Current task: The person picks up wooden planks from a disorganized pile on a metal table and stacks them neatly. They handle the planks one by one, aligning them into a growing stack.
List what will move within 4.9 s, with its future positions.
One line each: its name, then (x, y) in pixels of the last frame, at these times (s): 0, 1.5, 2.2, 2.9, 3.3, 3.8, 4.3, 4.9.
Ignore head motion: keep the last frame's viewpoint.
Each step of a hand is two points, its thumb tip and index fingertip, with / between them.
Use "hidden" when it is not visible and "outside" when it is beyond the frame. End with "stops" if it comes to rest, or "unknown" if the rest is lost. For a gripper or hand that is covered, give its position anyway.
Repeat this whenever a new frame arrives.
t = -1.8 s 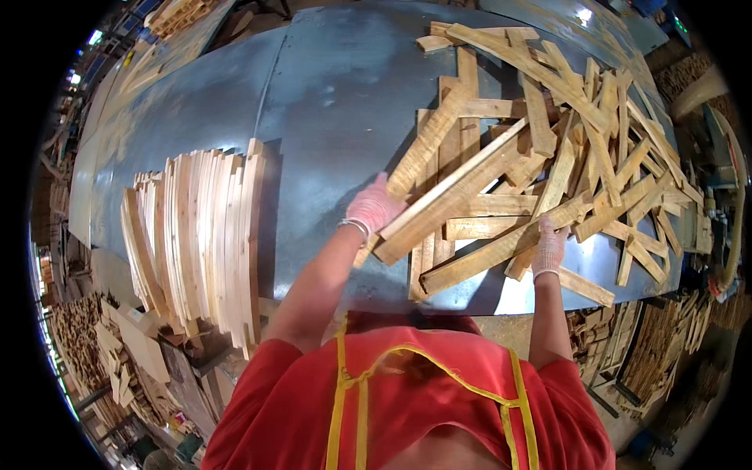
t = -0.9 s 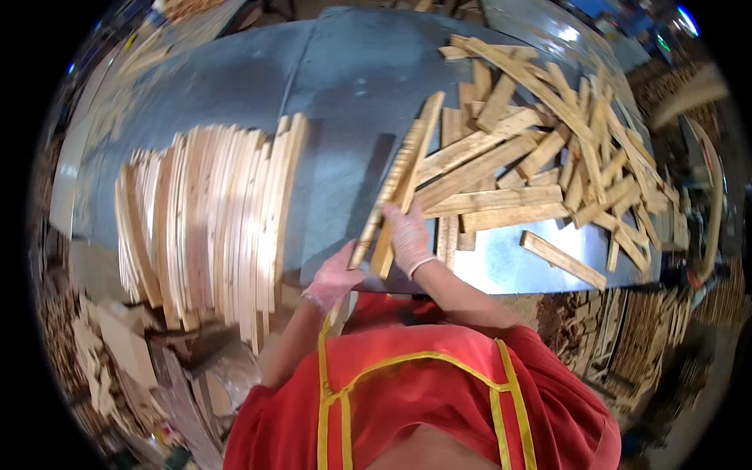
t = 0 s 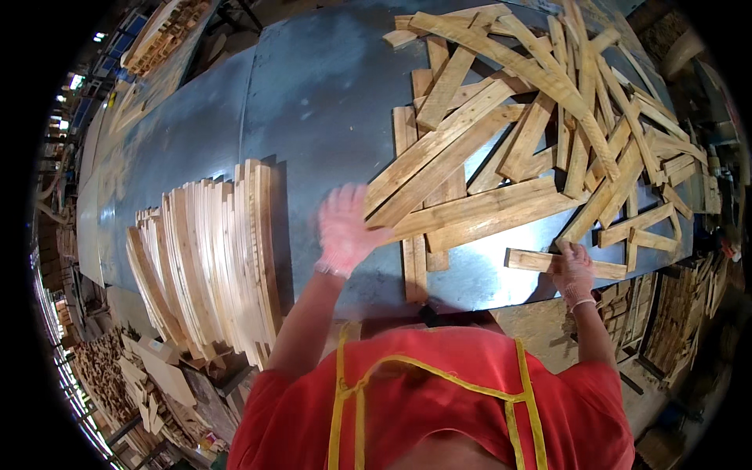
pale long wooden plank: (435, 145) (275, 247) (269, 265) (269, 265) (269, 265) hidden hidden hidden
brown long wooden plank: (444, 166) (327, 260) (279, 268) (279, 268) (279, 268) hidden hidden hidden
light straight wooden plank: (565, 264) (507, 229) (507, 229) (507, 229) (507, 229) (499, 234) (508, 226) (337, 222)
wide tan wooden plank: (472, 208) (472, 208) (397, 149) (450, 210) (387, 210) (299, 235) (295, 265) (295, 265)
slim yellowish wooden plank: (636, 224) (636, 224) (636, 224) (632, 227) (465, 220) hidden hidden hidden
thin pale wooden strip: hidden hidden (654, 254) (654, 254) (654, 254) (654, 254) (650, 266) (622, 235)
left hand: (382, 230)/(358, 182) (284, 325)/(288, 306) (357, 308)/(351, 275) (398, 289)/(395, 261) (379, 282)/(390, 272) (306, 299)/(288, 287) (444, 267)/(451, 236) (340, 301)/(327, 276)
right hand: (556, 266)/(559, 245) (324, 249)/(336, 235) (373, 251)/(376, 226) (611, 224)/(618, 230) (450, 287)/(469, 246) (455, 277)/(471, 247) (631, 253)/(633, 263) (590, 262)/(607, 242)

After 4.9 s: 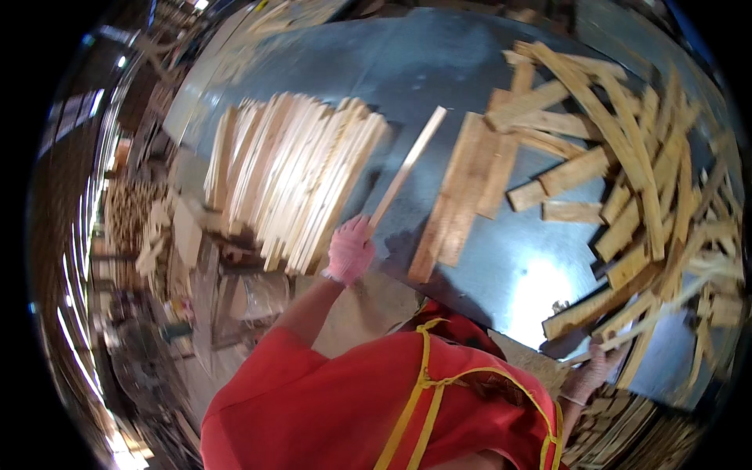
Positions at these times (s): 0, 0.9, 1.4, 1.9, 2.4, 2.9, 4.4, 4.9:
light straight wooden plank: (399, 179) (371, 197) (371, 197) hidden hidden hidden hidden hidden
flat reddish wooden plank: (444, 200) (456, 203) (482, 194) (409, 201) (413, 211) (413, 219) hidden hidden
flat tan wooden plank: (498, 155) (498, 155) (498, 155) (498, 155) (498, 155) (505, 174) (379, 194) (350, 186)
left hand: (366, 241)/(367, 215) (270, 262)/(267, 265) (266, 244)/(272, 244) (269, 225)/(278, 224) (269, 195)/(280, 192) (261, 218)/(249, 200) (309, 163)/(304, 162) (266, 235)/(257, 220)
right hand: (599, 338)/(624, 331) (429, 218)/(439, 185) (473, 213)/(479, 188) (379, 220)/(406, 198) (376, 217)/(397, 196) (512, 200)/(529, 171) (395, 118)/(413, 97) (331, 199)/(368, 186)

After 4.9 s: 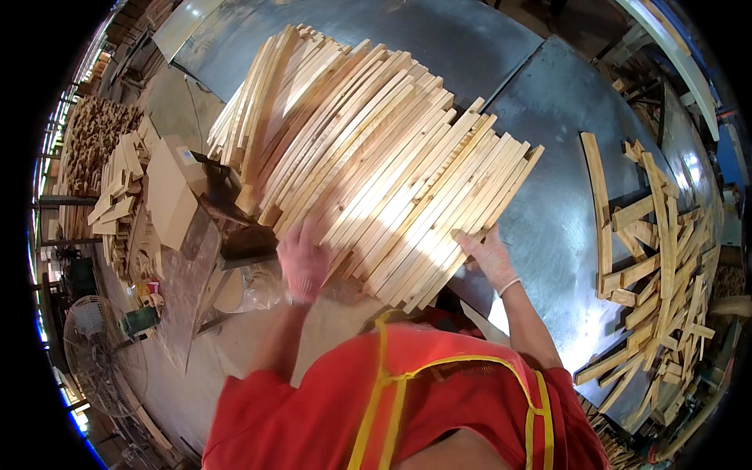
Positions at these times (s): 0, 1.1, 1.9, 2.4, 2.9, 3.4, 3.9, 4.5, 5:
wooden plank with ridged saw marks: (430, 188) (447, 187) hidden hidden hidden hidden hidden hidden hidden
flat tan wooden plank: (485, 227) (544, 225) (498, 251) (501, 235) hidden hidden hidden hidden hidden
left hand: (322, 242)/(313, 219) (451, 203)/(442, 194) (400, 206)/(416, 184) (441, 272)/(443, 236) (456, 246)/(450, 218) (393, 165)/(390, 149) (448, 235)/(430, 202) (425, 171)/(415, 137) (369, 181)/(365, 144)
right hand: (457, 233)/(481, 220) (494, 220)/(506, 213) (487, 257)/(508, 230) (466, 255)/(474, 231) (518, 152)/(512, 140) (530, 148)/(533, 131) (495, 145)/(501, 112) (500, 219)/(516, 214) (598, 255)/(609, 246)

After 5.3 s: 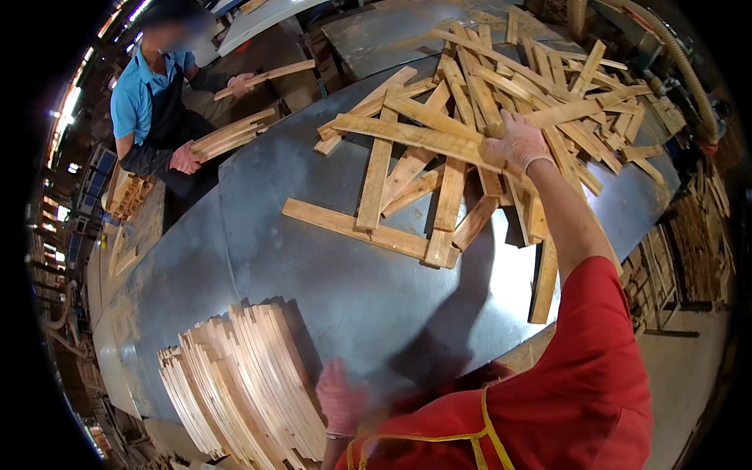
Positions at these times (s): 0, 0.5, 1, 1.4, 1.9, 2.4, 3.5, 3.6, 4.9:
long arched wooden plank: (429, 140) (418, 171) (418, 151) (437, 189) (332, 294) (305, 355) (307, 364) (307, 364) hidden
smooth golden wooden plank: (570, 112) (514, 162) (492, 181) (482, 234) (370, 311) (370, 311) (325, 326) (325, 326) (315, 365)
bowed yellow wooden plank: hidden hidden hidden (488, 121) (486, 128) (405, 224) hidden hidden hidden
left hand: (360, 386)/(332, 360) (405, 365)/(381, 335) (379, 397)/(354, 372) (384, 382)/(363, 355) (376, 333)/(366, 318) (328, 395)/(301, 383) (359, 374)/(338, 364) (358, 374)/(338, 364) (357, 407)/(329, 393)
right hand: (483, 141)/(501, 110) (424, 218)/(410, 188) (468, 197)/(493, 166) (462, 274)/(488, 236) (460, 160)/(464, 166) (443, 271)/(439, 255) (336, 322)/(330, 293) (334, 302)/(328, 271) (388, 329)/(383, 287)

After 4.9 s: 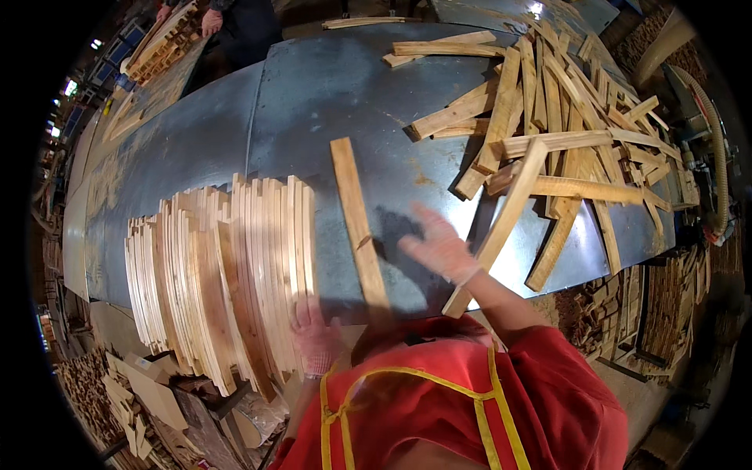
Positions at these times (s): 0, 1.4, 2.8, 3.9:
long straight wooden plank: (360, 231) (320, 247) hidden hidden
narrow tan wooden plank: (499, 226) (480, 198) (337, 250) (352, 268)
left hand: (333, 320)/(311, 295) (325, 310)/(302, 279) (372, 333)/(346, 304) (467, 265)/(461, 246)
right hand: (404, 239)/(414, 196) (459, 222)/(442, 206) (344, 297)/(351, 272) (473, 250)/(466, 243)

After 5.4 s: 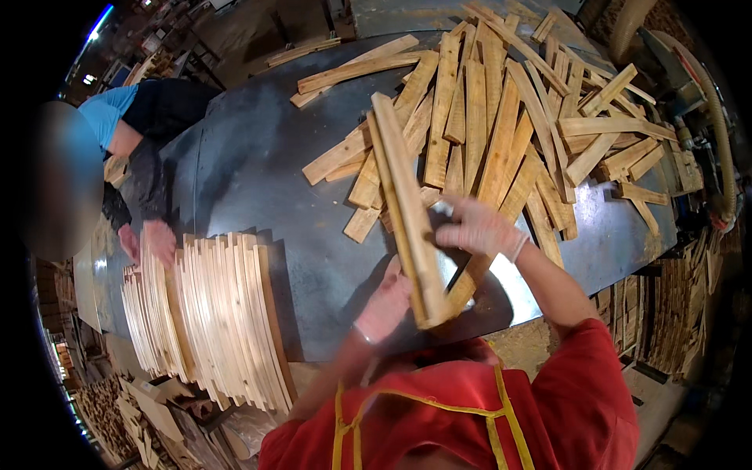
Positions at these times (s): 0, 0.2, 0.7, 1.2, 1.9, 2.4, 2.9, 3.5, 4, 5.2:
pair of pale wooden planks: (405, 211) (398, 217) (300, 289) (278, 299) (279, 314) hidden hidden hidden hidden hidden
golden wooden plank: (499, 147) (507, 156) (332, 274) (289, 294) (292, 309) hidden hidden hidden hidden hidden
narrow light wooden plank: hidden hidden hidden hidden (414, 256) (289, 290) (286, 290) hidden hidden hidden
curved tan wooden plank: hidden hidden (564, 147) (564, 147) (533, 163) (409, 248) (301, 284) (299, 288) hidden hidden
bunch of broad wooden planks: hidden hidden (399, 127) (399, 127) (399, 127) (399, 127) (399, 127) (386, 202) (347, 283) (313, 300)
flat yellow wooden plank: hidden hidden hidden hidden hidden hidden hidden hidden (426, 180) (428, 271)
left hand: (412, 285)/(408, 259) (408, 283)/(404, 256) (329, 356)/(317, 344) (308, 358)/(287, 339) (395, 331)/(383, 300) (308, 351)/(287, 327) (317, 353)/(297, 334) (321, 342)/(295, 321) (360, 318)/(333, 298) (395, 319)/(383, 289)
right hand: (439, 239)/(437, 202) (494, 164)/(519, 151) (359, 343)/(366, 310) (345, 254)/(337, 226) (514, 138)/(534, 114) (410, 262)/(423, 223) (323, 259)/(335, 223) (385, 220)/(398, 202) (347, 328)/(362, 300) (531, 156)/(555, 145)

